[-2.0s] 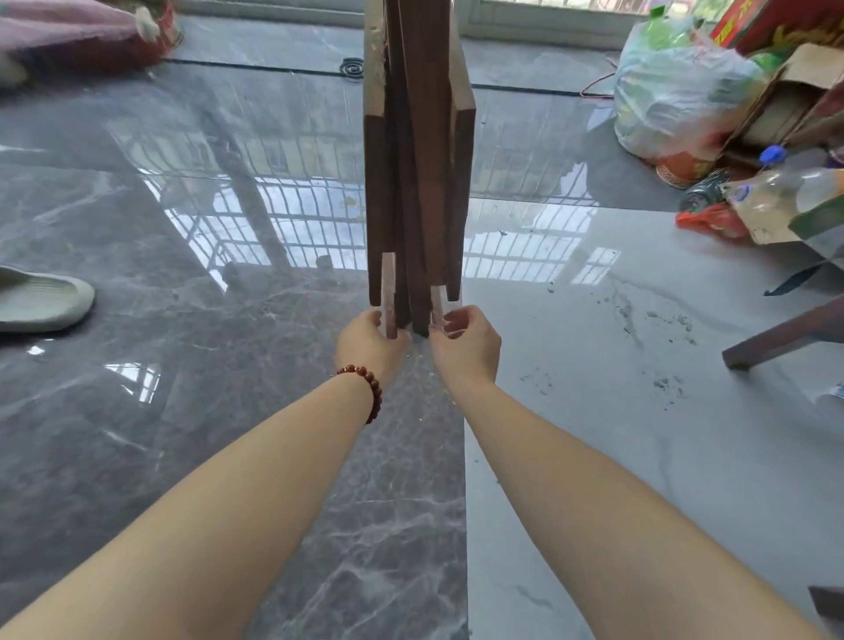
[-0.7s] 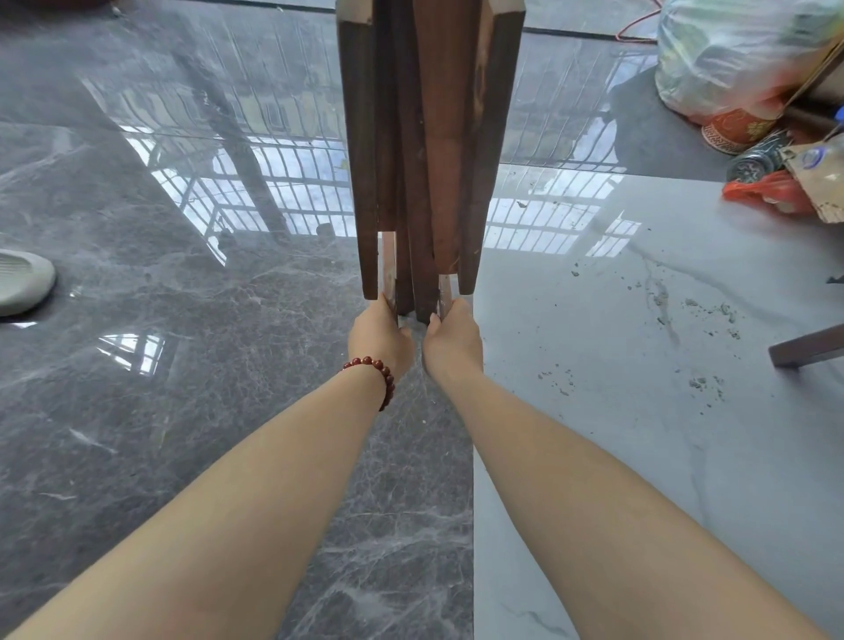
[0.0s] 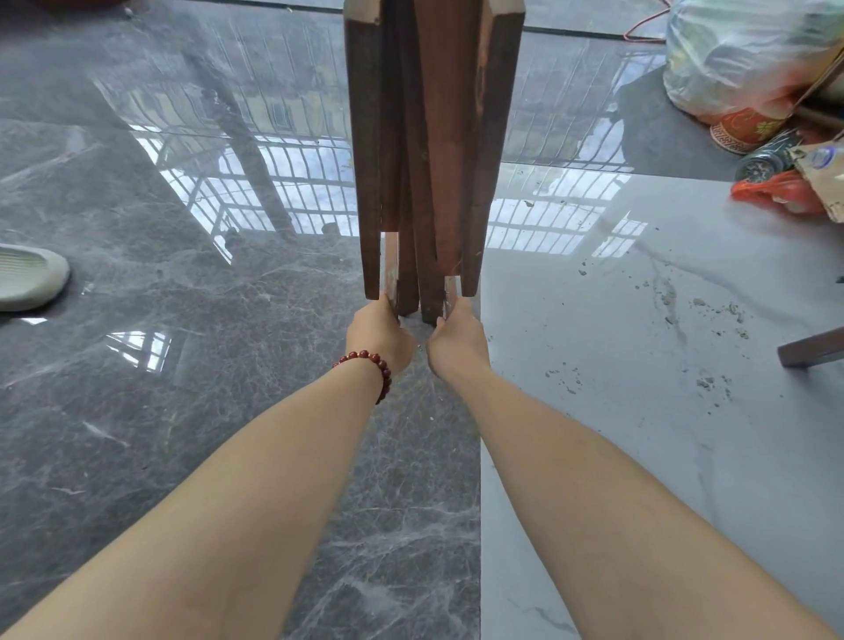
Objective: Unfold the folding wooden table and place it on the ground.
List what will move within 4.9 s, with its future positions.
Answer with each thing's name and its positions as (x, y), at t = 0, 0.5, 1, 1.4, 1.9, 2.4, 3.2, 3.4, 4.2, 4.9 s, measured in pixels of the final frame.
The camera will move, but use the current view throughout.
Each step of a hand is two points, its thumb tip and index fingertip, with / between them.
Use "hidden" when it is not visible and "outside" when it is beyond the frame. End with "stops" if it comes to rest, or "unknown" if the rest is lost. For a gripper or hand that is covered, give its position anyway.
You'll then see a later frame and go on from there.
folding wooden table: (425, 119) (414, 114) (506, 118) (455, 120) (459, 130) (462, 152) (453, 172) (452, 171) (451, 165) (446, 144)
left hand: (394, 325)/(396, 313) (366, 331)/(372, 316) (385, 345)/(387, 328) (376, 351)/(382, 339) (387, 348)/(385, 342) (383, 384)/(378, 378) (375, 394)/(372, 385) (375, 393)/(372, 384) (394, 397)/(377, 361) (408, 371)/(397, 346)
right hand: (443, 320)/(448, 307) (464, 330)/(468, 315) (488, 345)/(498, 335) (462, 346)/(473, 334) (467, 361)/(478, 338) (469, 393)/(482, 367) (472, 402)/(483, 378) (474, 399)/(485, 376) (421, 414)/(420, 430) (418, 365)/(409, 367)

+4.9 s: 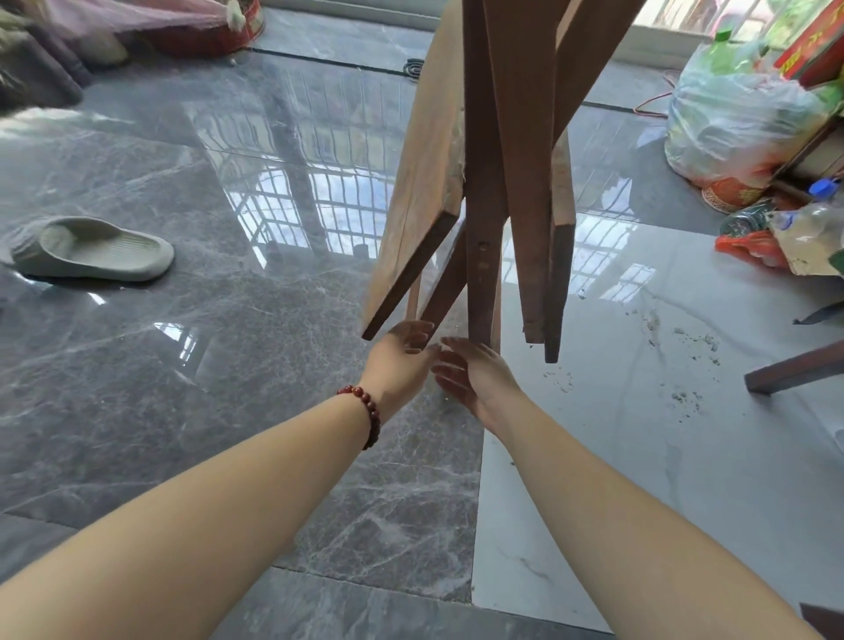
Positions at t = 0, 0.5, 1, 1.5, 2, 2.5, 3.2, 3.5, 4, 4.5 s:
folding wooden table: (485, 191) (485, 191) (485, 191) (485, 191) (486, 182) (485, 181) (489, 160) (485, 156) (474, 153) (471, 163)
left hand: (440, 339)/(433, 323) (444, 331)/(455, 312) (456, 324)/(459, 305) (442, 302)/(458, 298) (410, 227)/(463, 256) (424, 229)/(432, 233) (392, 215)/(403, 221) (381, 189)/(399, 199) (377, 164)/(381, 174) (371, 170)/(375, 181)
right hand: (446, 339)/(438, 343) (441, 305)/(430, 307) (480, 303)/(459, 312) (497, 289)/(476, 280) (576, 252)/(524, 234) (568, 240)/(537, 222) (594, 201)/(564, 200) (584, 198)/(555, 191) (605, 167)/(570, 171) (613, 182)/(584, 164)

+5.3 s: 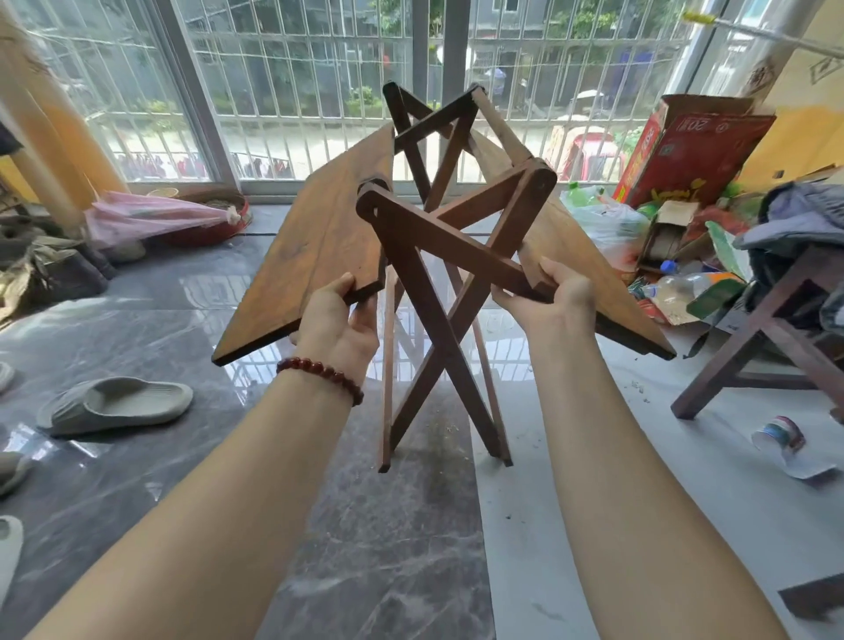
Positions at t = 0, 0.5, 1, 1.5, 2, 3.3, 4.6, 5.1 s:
folding wooden table: (446, 251) (443, 252) (436, 247) (430, 240) (423, 207) (431, 160) (475, 132) (485, 139)
left hand: (365, 277)/(357, 279) (354, 261)/(335, 270) (343, 246)/(325, 254) (328, 240)/(310, 245) (314, 209)/(280, 228) (284, 164)/(218, 182) (378, 174)/(316, 170) (408, 195)/(330, 179)
right hand: (534, 265)/(534, 268) (537, 262)/(536, 267) (537, 258)/(536, 259) (536, 237)/(536, 237) (541, 209)/(550, 217) (590, 160)/(605, 162) (548, 177)/(601, 185) (547, 201)/(580, 210)

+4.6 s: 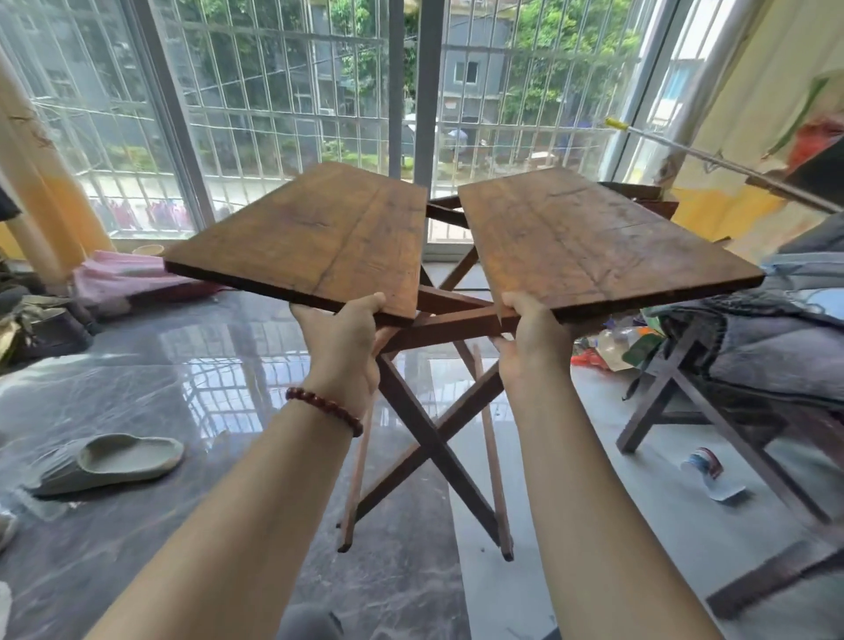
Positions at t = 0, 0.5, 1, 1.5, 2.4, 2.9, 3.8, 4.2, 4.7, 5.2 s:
folding wooden table: (448, 264) (454, 267) (444, 272) (433, 292) (431, 307) (428, 311) (429, 320) (430, 325) (423, 334) (406, 347)
left hand: (386, 294)/(337, 282) (405, 306)/(351, 294) (382, 305)/(372, 306) (390, 343)/(376, 351) (392, 359)/(369, 372) (401, 389)/(380, 393) (409, 386)/(405, 386) (407, 394)/(404, 392) (394, 408)/(388, 406) (364, 441)/(362, 426)
right hand: (496, 295)/(532, 293) (497, 306)/(520, 306) (499, 298)/(527, 304) (473, 347)/(482, 353) (461, 364)/(472, 366) (445, 385)/(452, 380) (453, 380)/(458, 377) (456, 390)/(464, 389) (450, 410)/(458, 408) (429, 436)/(444, 435)

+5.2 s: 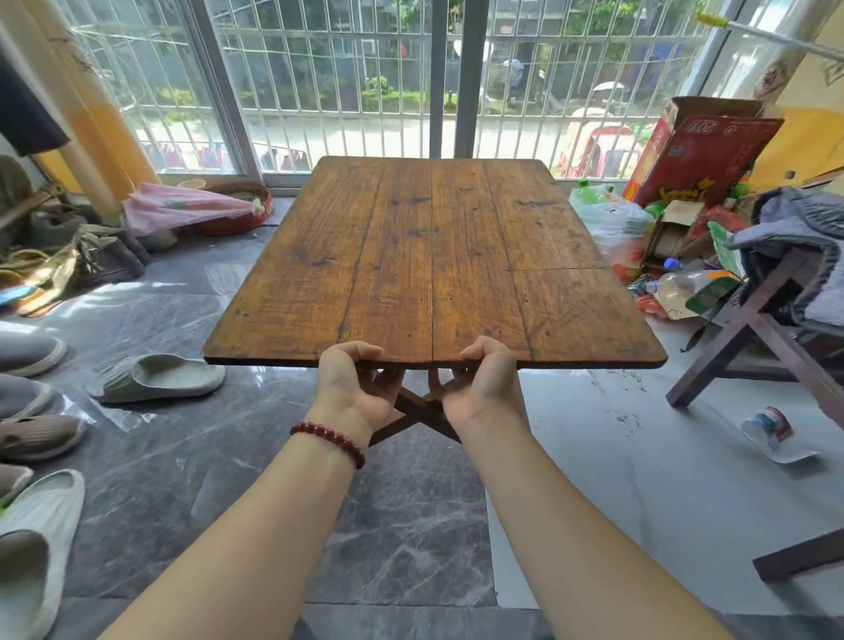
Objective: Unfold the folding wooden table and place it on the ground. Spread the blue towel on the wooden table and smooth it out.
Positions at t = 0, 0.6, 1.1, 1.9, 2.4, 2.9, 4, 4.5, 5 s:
left hand: (385, 359)/(383, 344) (373, 357)/(373, 342) (392, 358)/(387, 349) (424, 346)/(431, 349) (392, 345)/(421, 371) (382, 291)/(412, 293) outside unknown
right hand: (456, 358)/(473, 358) (447, 361)/(468, 361) (458, 366)/(479, 362) (451, 355)/(449, 341) (473, 363)/(449, 364) (460, 310)/(443, 295) outside unknown

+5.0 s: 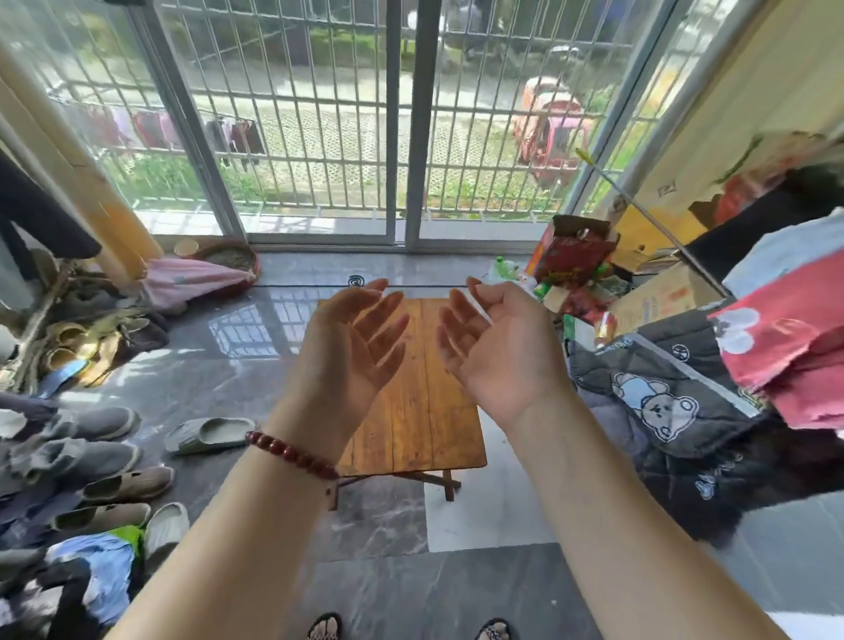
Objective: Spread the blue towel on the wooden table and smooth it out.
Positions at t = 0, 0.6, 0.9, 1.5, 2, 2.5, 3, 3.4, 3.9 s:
left hand: (382, 294)/(393, 278) (390, 310)/(414, 295) (480, 399)/(504, 408) unknown
right hand: (469, 289)/(461, 281) (478, 346)/(472, 333) (575, 455)/(572, 435) unknown

